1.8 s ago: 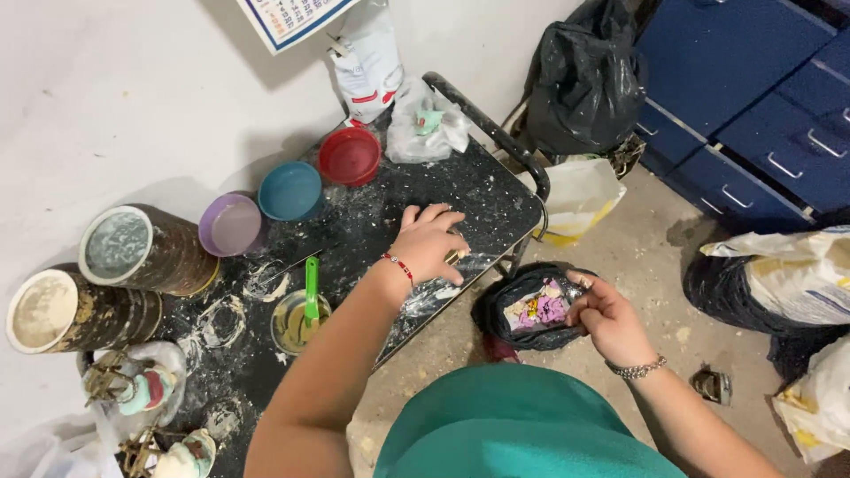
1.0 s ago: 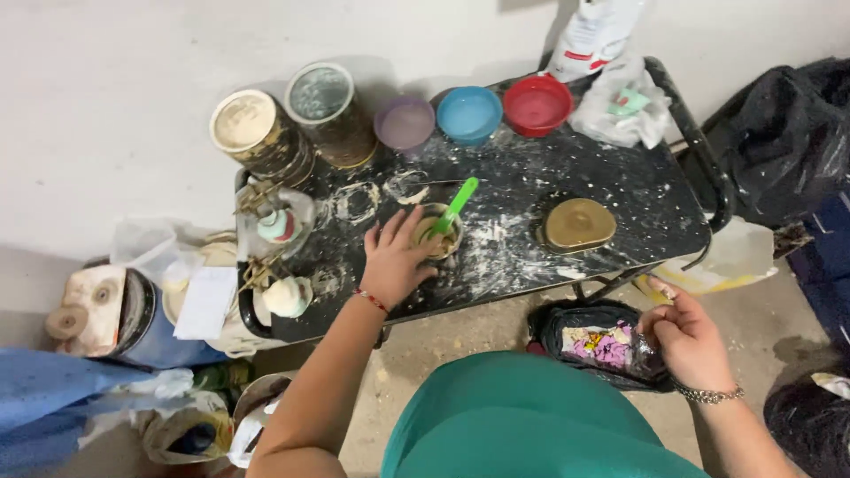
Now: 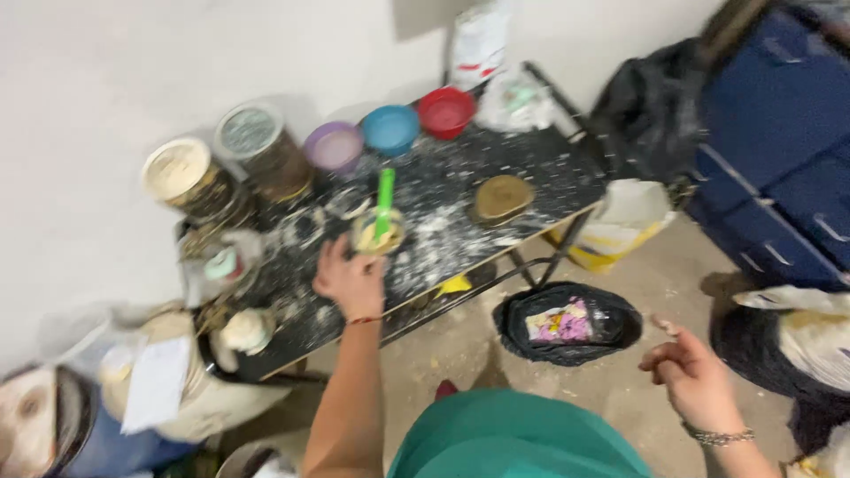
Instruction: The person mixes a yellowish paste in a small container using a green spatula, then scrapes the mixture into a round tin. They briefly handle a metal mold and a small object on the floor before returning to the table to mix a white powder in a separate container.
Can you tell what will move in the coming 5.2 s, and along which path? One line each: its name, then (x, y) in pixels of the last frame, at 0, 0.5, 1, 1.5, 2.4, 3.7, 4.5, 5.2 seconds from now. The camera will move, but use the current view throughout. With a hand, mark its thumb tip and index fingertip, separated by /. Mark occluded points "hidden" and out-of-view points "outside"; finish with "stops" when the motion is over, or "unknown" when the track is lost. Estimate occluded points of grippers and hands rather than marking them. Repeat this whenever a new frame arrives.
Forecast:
metal screw clamp: hidden hidden outside outside outside outside (481, 202) (510, 175)
left hand: (380, 259)/(377, 261) (568, 319)/(554, 298) (783, 339)/(784, 333) (825, 243)/(814, 249) unknown
right hand: (667, 370)/(656, 340) outside unknown

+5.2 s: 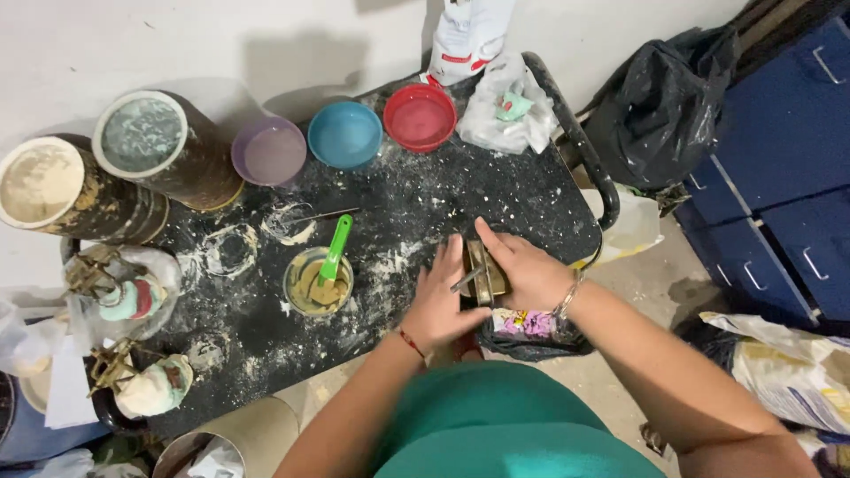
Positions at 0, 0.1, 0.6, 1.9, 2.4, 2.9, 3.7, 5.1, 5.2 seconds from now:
brass dental flask with lid: (487, 272) (488, 277) (484, 268) (474, 263) (465, 261) (478, 263) (465, 269) (480, 245) (480, 245)
metal screw clamp: (477, 274) (480, 278) (477, 269) (476, 269) (457, 268) (467, 269) (453, 275) (476, 243) (477, 241)
left hand: (497, 315)/(464, 235) (490, 319)/(476, 235) (479, 309)/(481, 232) (480, 301)/(482, 224) (483, 304)/(480, 227) (480, 299)/(478, 223) (479, 298)/(476, 230) (481, 252)/(466, 239) (482, 251)/(463, 241)
right hand: (502, 302)/(479, 224) (506, 303)/(481, 222) (493, 300)/(496, 214) (475, 273)/(519, 268) (445, 296)/(467, 288) (476, 254)/(478, 230) (456, 278)/(446, 269) (487, 235)/(493, 215) (488, 235)/(493, 213)

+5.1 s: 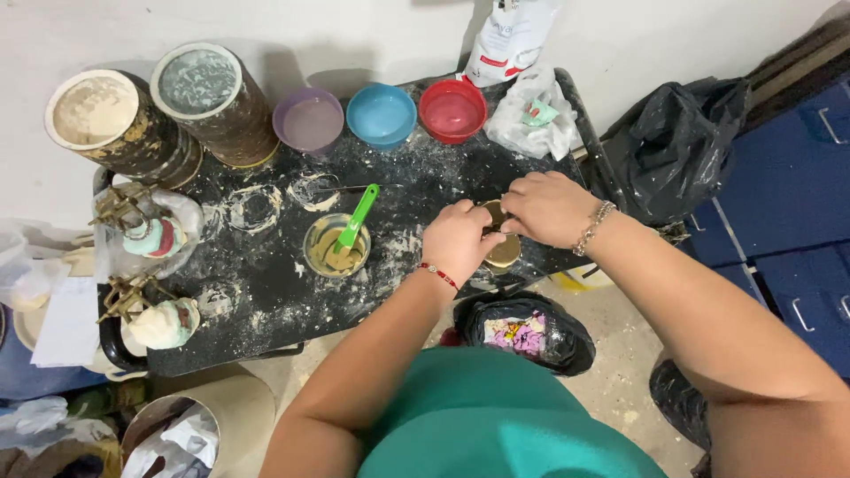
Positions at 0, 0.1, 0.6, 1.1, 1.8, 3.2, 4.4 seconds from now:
left hand: (498, 241)/(486, 227) (500, 240)/(483, 229) (499, 234)/(483, 230) (479, 268)/(468, 241) (367, 283)/(345, 244) (405, 345)/(406, 314) (364, 274)/(341, 209)
right hand: (506, 227)/(513, 209) (506, 227)/(513, 207) (509, 236)/(526, 227) (505, 179)/(529, 187) (404, 240)/(388, 247) (527, 255)/(511, 276) (393, 292)/(368, 269)

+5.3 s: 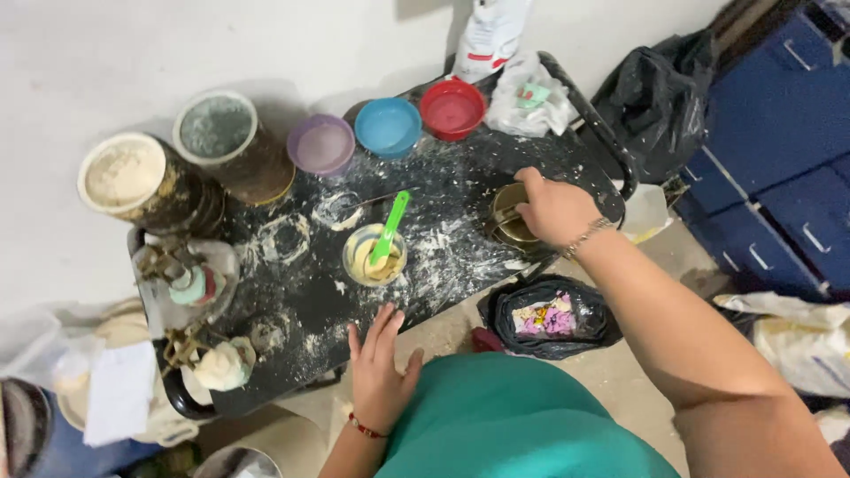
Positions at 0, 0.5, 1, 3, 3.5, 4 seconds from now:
brass dental flask with lid: (515, 216) (643, 356) outside (690, 395) stops
metal screw clamp: (517, 214) (650, 354) outside (693, 398) stops
left hand: (418, 350)/(403, 317) (486, 363)/(487, 325) (568, 357)/(578, 322) unknown
right hand: (521, 211)/(524, 179) (647, 362)/(667, 351) outside (799, 363)/(805, 374) outside outside

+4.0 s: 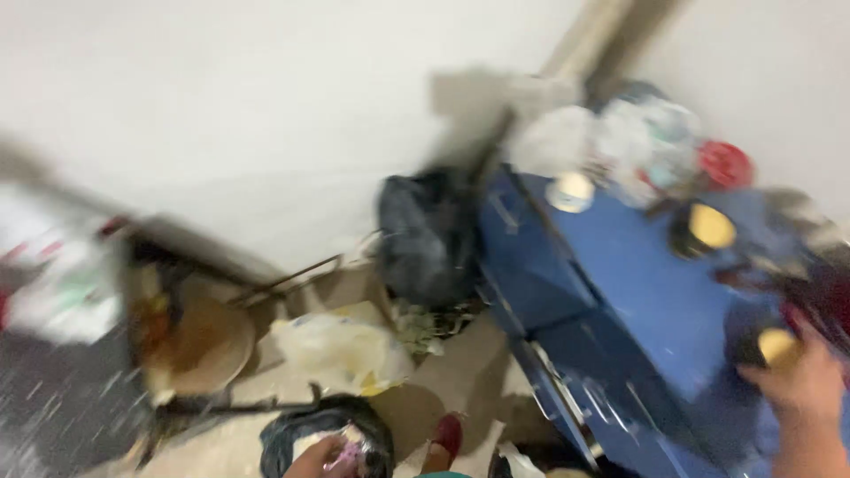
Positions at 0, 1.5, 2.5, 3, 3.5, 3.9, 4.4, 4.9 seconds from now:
dental flask filled with yellow plaster: (768, 349) outside outside stops
left hand: (353, 459)/(350, 445) outside outside outside outside outside outside outside
right hand: (737, 371)/(787, 315) outside outside outside outside outside outside outside

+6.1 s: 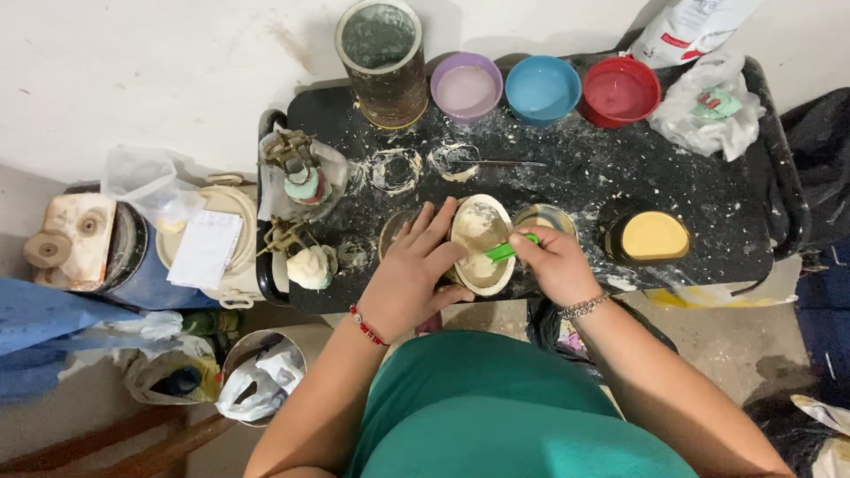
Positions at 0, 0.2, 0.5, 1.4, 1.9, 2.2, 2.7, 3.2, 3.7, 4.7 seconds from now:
green spatula: (506, 248) (518, 241) (524, 243) (583, 232) (501, 255) (508, 249) (606, 219) (590, 231) (497, 256) (598, 221)
right hand: (516, 240)/(512, 246) (533, 225)/(527, 233) (546, 224)/(541, 230) (604, 252)/(592, 236) (506, 242)/(501, 247) (526, 235)/(523, 240) (637, 210)/(629, 212) (612, 251)/(605, 231) (502, 251)/(500, 254) (626, 219)/(622, 216)

